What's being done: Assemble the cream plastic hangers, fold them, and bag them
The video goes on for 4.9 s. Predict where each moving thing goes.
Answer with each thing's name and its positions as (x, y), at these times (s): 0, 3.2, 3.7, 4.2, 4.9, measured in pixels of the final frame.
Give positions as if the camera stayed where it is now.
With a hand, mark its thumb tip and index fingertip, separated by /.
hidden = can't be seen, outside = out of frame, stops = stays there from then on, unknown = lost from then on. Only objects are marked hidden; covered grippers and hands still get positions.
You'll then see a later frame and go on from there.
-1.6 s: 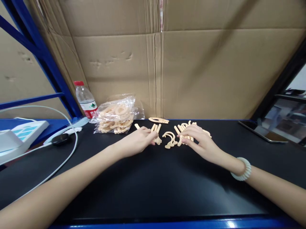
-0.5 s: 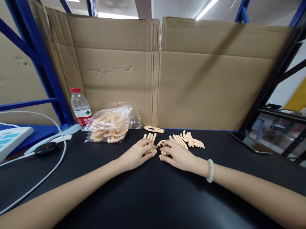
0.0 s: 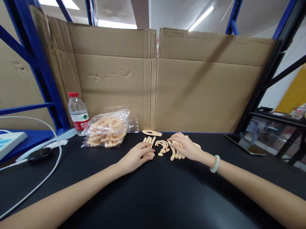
cream folding plastic hanger: (152, 133) (152, 133) (152, 133) (161, 127) (177, 145)
right hand: (170, 144)/(167, 142) (188, 148)/(182, 140) (154, 134)/(157, 135) (168, 125)/(166, 124) (187, 138)/(184, 133)

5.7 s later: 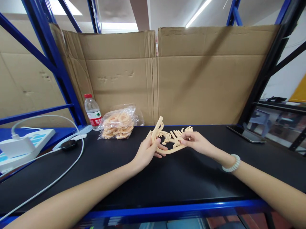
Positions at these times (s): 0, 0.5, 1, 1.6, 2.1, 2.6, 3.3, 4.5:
cream folding plastic hanger: (164, 144) (165, 152) (158, 158) (157, 159) (157, 161) (162, 161) (160, 154) (165, 144)
left hand: (163, 137)/(161, 136) (167, 141)/(172, 151) (175, 148)/(176, 156) (173, 152)/(173, 162) (174, 150)/(175, 161) (170, 144)/(173, 146) (166, 151)/(166, 149) (164, 138)/(162, 142)
right hand: (180, 141)/(183, 144) (180, 141)/(180, 141) (175, 147)/(175, 148) (175, 151)/(178, 150) (180, 137)/(179, 137) (191, 127)/(192, 128) (171, 143)/(173, 147) (177, 138)/(177, 132)

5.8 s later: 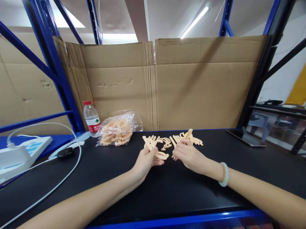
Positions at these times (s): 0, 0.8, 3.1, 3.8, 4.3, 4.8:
cream folding plastic hanger: (155, 151) (154, 149) (153, 149) (157, 151) (162, 155) (164, 152)
curved cream hanger arm: (184, 141) (173, 146) stops
left hand: (158, 148)/(159, 150) (157, 146)/(158, 146) (156, 147)/(157, 148) (162, 148)/(162, 151) (166, 151)/(166, 153) (166, 151)/(168, 150)
right hand: (176, 153)/(177, 161) (177, 148)/(174, 150) unknown

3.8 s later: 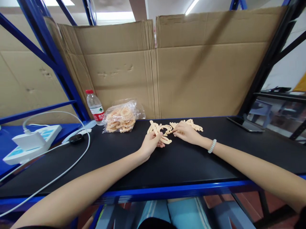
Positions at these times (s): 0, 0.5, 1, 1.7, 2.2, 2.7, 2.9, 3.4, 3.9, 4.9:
cream folding plastic hanger: (160, 135) (164, 138) (165, 136) (163, 144) (160, 146) (160, 145) (158, 145) (153, 144) (155, 141) (158, 135)
thin cream hanger extension: hidden hidden (175, 134) (182, 147) (182, 148) (182, 146) (174, 136) (187, 122) stops
left hand: (164, 132)/(164, 136) (167, 135)/(167, 137) (168, 135)/(170, 134) (167, 139)/(168, 138) (165, 140)/(166, 143) (165, 138)/(166, 142) (166, 136)/(165, 142) (159, 129)/(159, 135) (157, 127)/(157, 132) (155, 125)/(150, 125)
right hand: (173, 133)/(172, 134) (173, 134)/(174, 136) (174, 127)/(175, 129) (169, 138)/(173, 144) (169, 138)/(172, 143) (169, 137)/(173, 142) (168, 136)/(172, 143) (189, 121)/(185, 123) (192, 125)/(186, 127) (170, 143)/(173, 143)

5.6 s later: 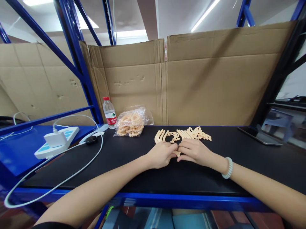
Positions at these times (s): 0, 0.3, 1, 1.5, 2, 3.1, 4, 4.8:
cream folding plastic hanger: (175, 153) (177, 155) (152, 135) (150, 135) (150, 138) (156, 136) stops
cream hanger hook: hidden hidden (192, 134) (179, 129) (177, 132) (176, 134) stops
left hand: (175, 154)/(174, 155) (172, 155)/(175, 158) (159, 140)/(162, 142) (146, 139)/(155, 140) (153, 139)/(158, 139) (166, 144)/(166, 141) (127, 120)/(129, 121) (128, 120)/(130, 119)
right hand: (177, 160)/(181, 155) (181, 153)/(182, 157) (184, 136)/(186, 133) (179, 133)/(177, 128) (178, 131)/(175, 130) (198, 128)/(196, 130) (203, 128)/(201, 129) (220, 133)/(215, 131)

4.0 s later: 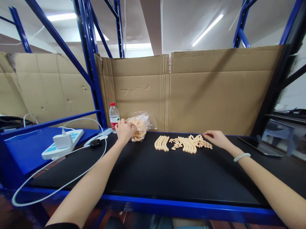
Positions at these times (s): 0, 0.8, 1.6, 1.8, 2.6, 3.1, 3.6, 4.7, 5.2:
curved cream hanger arm: (165, 144) (165, 144) (165, 144) (165, 144) (165, 144) (165, 144) (165, 144) (171, 140) (182, 138)
left hand: (132, 126)/(134, 126) (133, 125)/(135, 125) (157, 143)/(160, 141) (160, 145)/(162, 141) (169, 150)/(170, 150) (168, 148)/(170, 149) (167, 149)/(169, 145) (166, 139)/(168, 141) (173, 142)/(171, 143)
right hand: (205, 136)/(203, 138) (222, 142)/(217, 140) (211, 140)/(205, 137) (198, 139)/(194, 139) (184, 150)/(186, 149) (189, 141)/(189, 142) (197, 141)/(195, 139) (184, 135)/(184, 136) (190, 134)/(189, 135)

